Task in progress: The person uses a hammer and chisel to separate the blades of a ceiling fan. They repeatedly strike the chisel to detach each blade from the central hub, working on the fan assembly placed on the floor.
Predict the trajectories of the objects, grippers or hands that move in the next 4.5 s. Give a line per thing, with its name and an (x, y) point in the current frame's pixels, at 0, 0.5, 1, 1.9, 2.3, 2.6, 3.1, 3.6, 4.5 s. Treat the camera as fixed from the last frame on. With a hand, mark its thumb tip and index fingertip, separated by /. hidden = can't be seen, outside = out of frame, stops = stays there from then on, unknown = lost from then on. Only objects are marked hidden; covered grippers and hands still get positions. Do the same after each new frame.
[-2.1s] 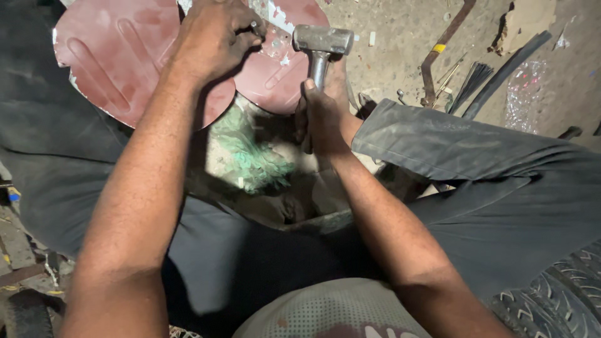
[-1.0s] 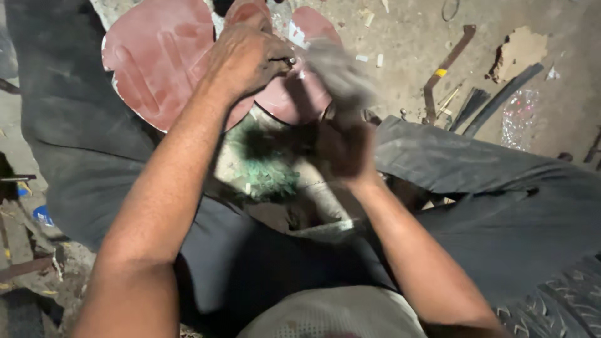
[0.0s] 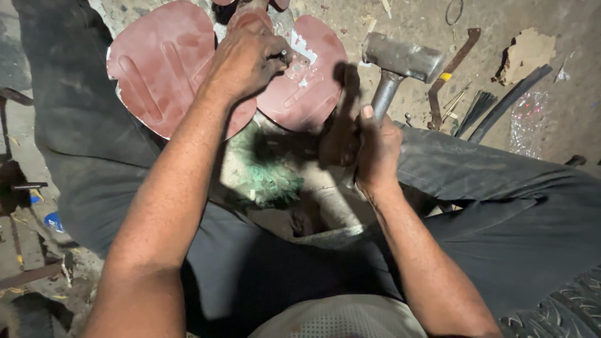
steel hammer: (393, 77) (378, 77) (323, 82) (334, 93) (347, 64) (340, 42) (321, 16) stops
small metal chisel: (283, 54) (287, 57) (292, 68) (296, 73) (287, 67) hidden hidden hidden hidden
red fan hub with blades: (249, 24) (249, 24) (249, 24) (249, 24) (249, 24) (249, 24) (238, 26) (232, 34) (248, 33)
red fan blade with chipped paint: (304, 77) (304, 77) (304, 77) (304, 77) (304, 77) (304, 77) (301, 56) (277, 89) (295, 61)
left hand: (282, 66)/(286, 56) (283, 67)/(293, 54) (284, 71)/(293, 61) (279, 74)/(290, 66) (278, 67)/(289, 54) (242, 36)/(242, 23) (221, 19)/(203, 2) (219, 14)/(204, 2) (224, 13)/outside
right hand: (366, 111)/(355, 130) (357, 108)/(348, 129) (327, 116)/(333, 111) (328, 119)/(329, 132) (339, 99)/(348, 99) (322, 80)/(338, 60) (288, 71)/(292, 53) (279, 66)/(285, 60) (297, 71)/(297, 53)

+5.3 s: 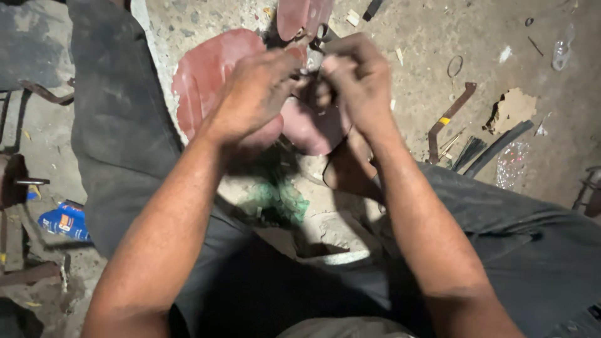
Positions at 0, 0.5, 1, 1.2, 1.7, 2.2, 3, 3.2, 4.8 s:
steel hammer: (344, 54) (360, 63) (401, 90) (462, 81) (378, 113) (503, 109) outside (339, 122) (391, 98)
small metal chisel: hidden hidden hidden (252, 52) (233, 29) (234, 28) (230, 25) (228, 12) hidden
red fan hub with blades: (296, 58) (287, 68) (331, 74) (290, 72) (291, 63) (287, 65) (279, 65) (280, 61) (286, 63)
red fan blade with chipped paint: (317, 117) (318, 111) (334, 105) (321, 114) (328, 101) (321, 102) (314, 105) (316, 98) (323, 101)
left hand: (292, 84)/(299, 67) (222, 28)/(214, 17) (299, 80)/(298, 64) (238, 48)/(241, 43) (213, 34)/(226, 20) (213, 35)/(224, 26) (213, 36)/(212, 34) (209, 29)/(210, 27) (215, 36)/(219, 24)
right hand: (335, 65)/(336, 57) (371, 40)/(361, 63) (426, 99)/(421, 88) (472, 103)/(467, 99) (390, 171)/(387, 179) (411, 166)/(395, 157) (530, 181)/(500, 180) (335, 139)/(344, 135) (348, 130)/(355, 130)

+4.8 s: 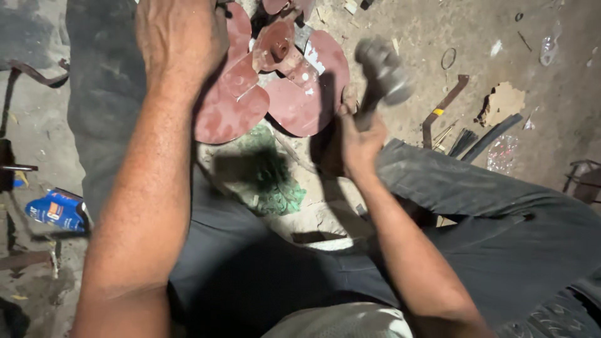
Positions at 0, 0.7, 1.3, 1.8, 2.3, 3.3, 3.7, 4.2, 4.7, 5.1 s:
steel hammer: (377, 86) (367, 103) (362, 128) (364, 116) (363, 116) (350, 110) (413, 105) (397, 119) (382, 114) (378, 111)
small metal chisel: hidden (318, 72) (316, 64) (312, 68) (311, 68) (314, 85) (307, 68) (309, 69) (308, 68) (313, 76)
left hand: (204, 16)/(208, 3) (317, 83)/(320, 73) (316, 77)/(317, 68) (314, 81)/(311, 73) (314, 79)/(312, 73) (303, 92)/(311, 85) (307, 76)/(307, 70) (308, 79)/(308, 71) (309, 78)/(310, 72) (310, 83)/(312, 77)
right hand: (336, 119)/(343, 120) (333, 144)/(343, 160) (336, 158)/(339, 172) (337, 153)/(340, 163) (336, 150)/(340, 161) (343, 138)/(343, 162) (382, 137)/(369, 153) (374, 131)/(359, 145) (366, 131)/(352, 146) (362, 130)/(352, 137)

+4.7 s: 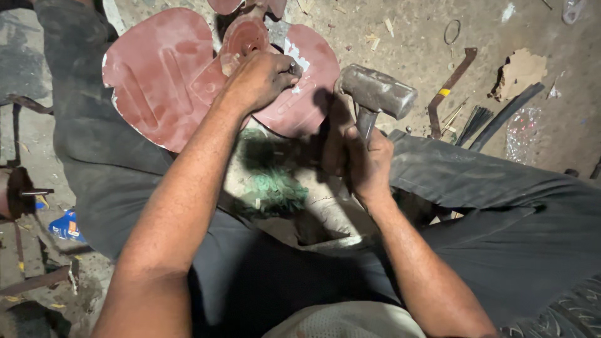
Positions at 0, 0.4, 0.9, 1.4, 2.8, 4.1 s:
steel hammer: (371, 108) (366, 106) (351, 100) (340, 104) (352, 95) (367, 96)
small metal chisel: (292, 69) (299, 76) (303, 87) (299, 80) (284, 46) hidden
red fan hub with blades: (247, 40) (247, 40) (247, 40) (247, 40) (247, 40) (267, 31)
left hand: (294, 79)/(295, 72) (296, 84)/(299, 77) (297, 95)/(303, 86) (295, 90)/(298, 83) (292, 60)/(289, 57) (271, 40)/(266, 29)
right hand: (353, 130)/(344, 146) (349, 129)/(342, 137) (333, 129)/(332, 146) (329, 128)/(335, 130) (343, 119)/(347, 125) (388, 84)/(396, 78)

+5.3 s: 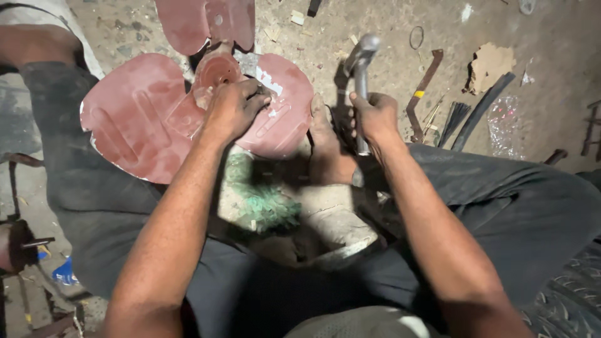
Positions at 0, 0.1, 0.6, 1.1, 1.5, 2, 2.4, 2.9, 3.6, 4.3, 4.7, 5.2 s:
steel hammer: (361, 75) (378, 63) (326, 111) (314, 98) (296, 127) (313, 122) (309, 119) (296, 107) (282, 116) (344, 95) (319, 99) (362, 103)
small metal chisel: (260, 91) (262, 91) (272, 99) (270, 106) (268, 112) (257, 95) (261, 95) (270, 104) (265, 100) (260, 96) (265, 102) (267, 105)
left hand: (266, 99)/(262, 95) (266, 99)/(262, 94) (271, 107)/(271, 97) (268, 114)/(269, 103) (261, 111)/(268, 103) (260, 101)/(256, 98) (263, 103)/(264, 94) (264, 111)/(266, 103) (265, 114)/(266, 101) (261, 106)/(258, 102) (261, 110)/(266, 97) (260, 115)/(264, 108)
right hand: (345, 101)/(345, 113) (350, 103)/(352, 112) (311, 128)/(314, 120) (303, 128)/(301, 120) (288, 133)/(291, 131) (305, 127)/(304, 141) (301, 126)/(302, 141) (289, 128)/(297, 129) (290, 136)/(291, 126) (333, 116)/(334, 137) (308, 121)/(312, 132) (304, 133)/(311, 146)

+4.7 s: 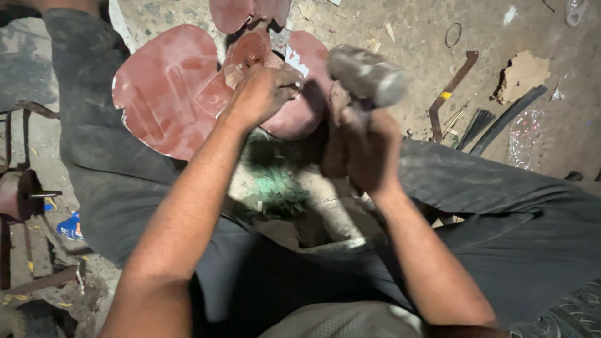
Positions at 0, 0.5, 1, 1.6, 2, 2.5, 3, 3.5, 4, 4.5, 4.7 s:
steel hammer: (363, 89) (406, 100) (337, 110) (345, 107) (320, 104) (327, 111) (323, 111) (357, 104) (366, 103) stops
small metal chisel: (298, 84) (299, 88) (292, 84) (294, 84) (294, 97) (297, 100) (295, 95) (265, 38) (245, 50) (220, 54) (202, 55)
red fan hub with blades: (250, 54) (250, 54) (250, 54) (250, 54) (250, 54) (250, 54) (250, 54) (247, 52) (254, 61) (273, 31) (273, 31)
red fan blade with chipped paint: (300, 94) (300, 94) (300, 94) (300, 94) (300, 94) (300, 94) (300, 94) (300, 94) (297, 110) (358, 110) (440, 65)
left hand: (292, 93)/(298, 80) (289, 97)/(294, 91) (292, 93)/(296, 85) (295, 91)/(300, 80) (293, 100)/(297, 93) (291, 100)/(301, 90) (289, 97)/(302, 83) (268, 41)/(271, 39) (257, 54)/(258, 52) (230, 55)/(235, 49) (206, 57)/(210, 54)
right hand: (345, 111)/(346, 123) (336, 123)/(340, 137) (328, 124)/(334, 128) (336, 115)/(334, 129) (317, 123)/(325, 124) (321, 124)/(330, 119) (327, 129)/(335, 120) (351, 113)/(364, 113) (304, 107)/(316, 82) (354, 92)/(360, 79) (424, 80)/(432, 70)

